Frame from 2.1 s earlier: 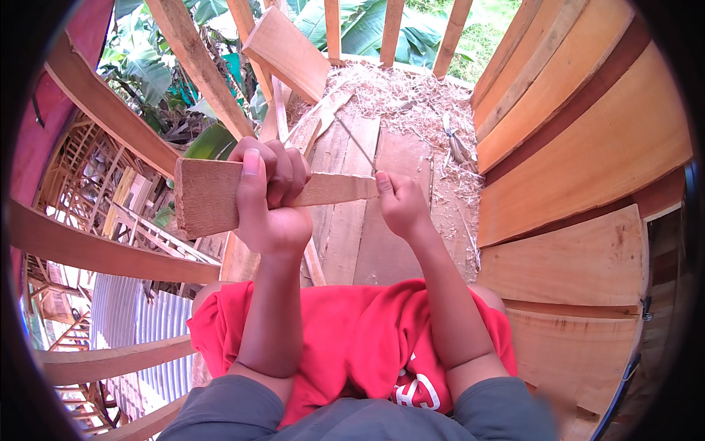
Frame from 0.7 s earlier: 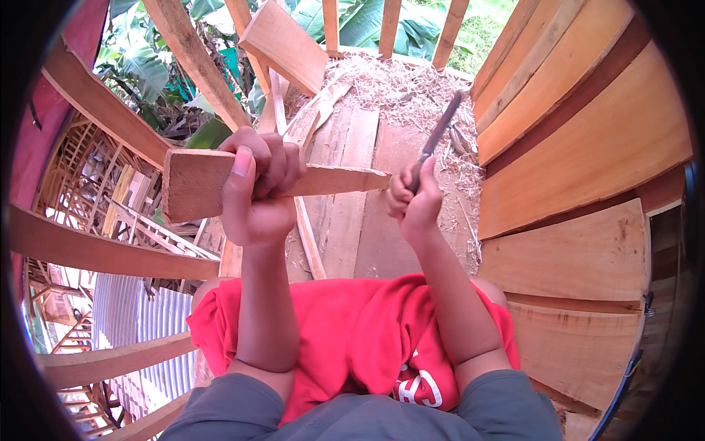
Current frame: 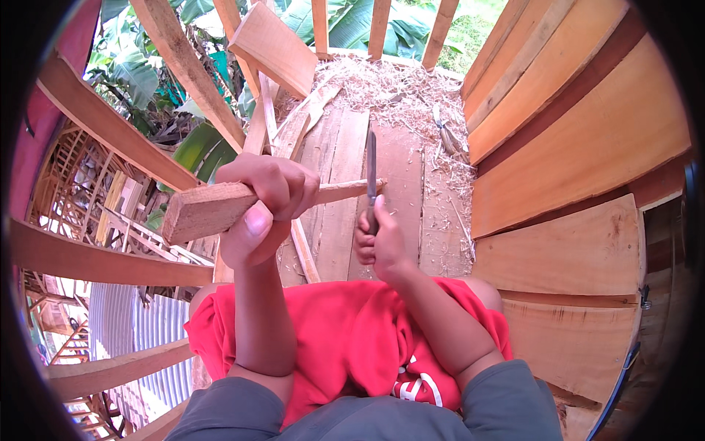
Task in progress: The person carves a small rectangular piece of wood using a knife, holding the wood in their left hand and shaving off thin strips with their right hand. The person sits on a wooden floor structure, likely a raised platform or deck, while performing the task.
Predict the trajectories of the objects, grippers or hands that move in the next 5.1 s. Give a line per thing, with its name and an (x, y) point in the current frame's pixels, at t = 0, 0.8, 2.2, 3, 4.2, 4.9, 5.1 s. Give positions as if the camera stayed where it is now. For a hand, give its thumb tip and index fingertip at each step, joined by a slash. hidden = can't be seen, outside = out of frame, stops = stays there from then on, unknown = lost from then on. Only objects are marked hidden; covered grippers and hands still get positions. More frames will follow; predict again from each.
long flat piece of wood: (278, 198) (297, 209) (268, 206) (256, 204) (255, 207) (253, 204) (253, 200)
knife with dark handle: (371, 182) (371, 192) (345, 172) (385, 157) (347, 167) (352, 164) (352, 163)
left hand: (264, 223)/(266, 221) (270, 238)/(259, 227) (266, 217)/(262, 222) (264, 211)/(259, 218) (293, 213)/(275, 220) (285, 207)/(272, 213) (273, 203)/(265, 211)
right hand: (377, 200)/(366, 229) (406, 186)/(383, 213) (363, 189)/(366, 211) (383, 178)/(382, 199) (368, 180)/(368, 194) (366, 184)/(373, 204) (363, 184)/(370, 203)

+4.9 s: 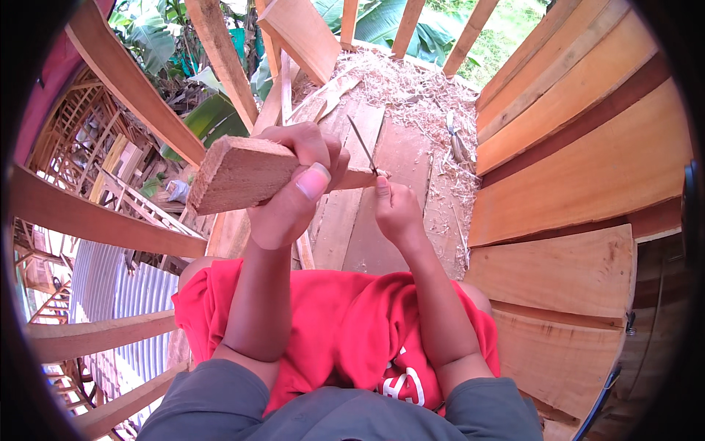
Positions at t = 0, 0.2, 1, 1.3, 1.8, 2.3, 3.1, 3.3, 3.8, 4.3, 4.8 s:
long flat piece of wood: (286, 174) (286, 171) (275, 165) (278, 173) (273, 170) (276, 175) (296, 160) (310, 178) (346, 217) (369, 238) (371, 254)
knife with dark handle: (369, 158) (369, 157) (366, 158) (369, 157) (368, 154) (381, 156) (363, 157) (358, 162) (334, 173) (345, 181) (367, 183)
left hand: (322, 182)/(301, 188) (310, 175)/(294, 185) (292, 164)/(286, 171) (312, 176)/(297, 181) (304, 172)/(292, 177) (312, 183)/(294, 187) (264, 138)/(239, 66) (171, 152)/(217, 117) (216, 213)/(256, 214) (248, 269)/(285, 244) (294, 330)/(333, 272)
right hand: (381, 179)/(383, 201) (377, 179)/(379, 199) (380, 176)/(382, 197) (387, 174)/(387, 196) (384, 173)/(382, 194) (392, 174)/(392, 198) (376, 173)/(382, 203) (373, 176)/(379, 207) (365, 186)/(371, 210) (381, 189)/(381, 212) (406, 184)/(404, 205)

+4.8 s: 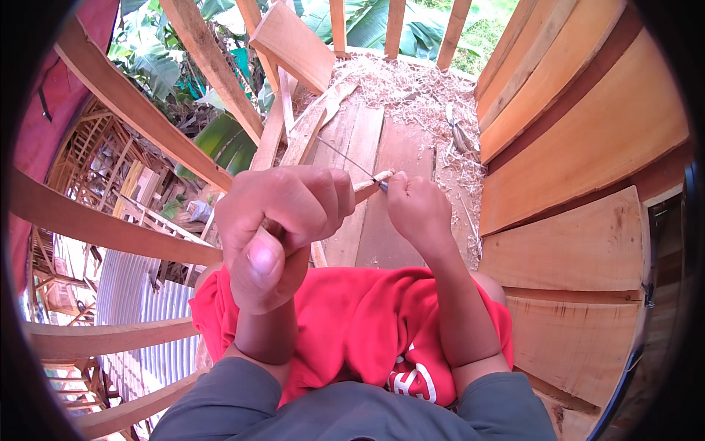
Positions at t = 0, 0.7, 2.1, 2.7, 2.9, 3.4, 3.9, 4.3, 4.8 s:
long flat piece of wood: (319, 209) (321, 205) (345, 193) (362, 191) (352, 185) (348, 181) (339, 181) (340, 181) (306, 183)
knife with dark handle: (368, 174) (373, 165) (358, 175) (383, 166) (360, 167) (349, 164) (359, 166) (369, 166) (354, 163)
left hand: (235, 253)/(302, 236) (223, 246)/(293, 227) (225, 235)/(268, 223) (254, 251)/(270, 231) (240, 225)/(256, 210) (239, 207)/(253, 198) (228, 206)/(247, 200) (227, 229)/(247, 215) (181, 195)/(217, 189)
right hand: (405, 171)/(408, 193) (398, 166)/(394, 184) (402, 171)/(402, 190) (405, 166)/(402, 186) (394, 169)/(392, 189) (391, 166)/(389, 189) (393, 166)/(394, 186) (393, 168)/(389, 190) (388, 165)/(388, 183)

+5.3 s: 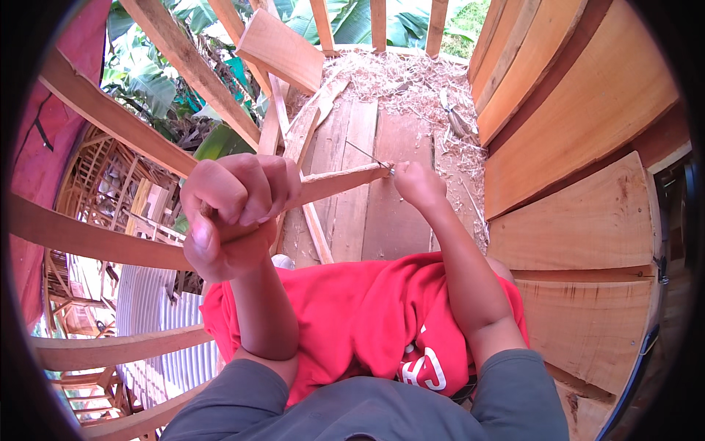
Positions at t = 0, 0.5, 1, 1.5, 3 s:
long flat piece of wood: (305, 190) (284, 177) (276, 170) (274, 172) (298, 171)
knife with dark handle: (379, 162) (350, 158) (346, 157) (341, 158) (355, 156)
left hand: (192, 240)/(231, 223) (184, 187)/(204, 185) (170, 174)/(190, 177) (180, 181)/(198, 182) (199, 201)/(217, 197)
right hand: (397, 159)/(401, 179) (373, 157)/(376, 176) (374, 155)/(374, 176) (367, 156)/(368, 182) (381, 153)/(384, 177)

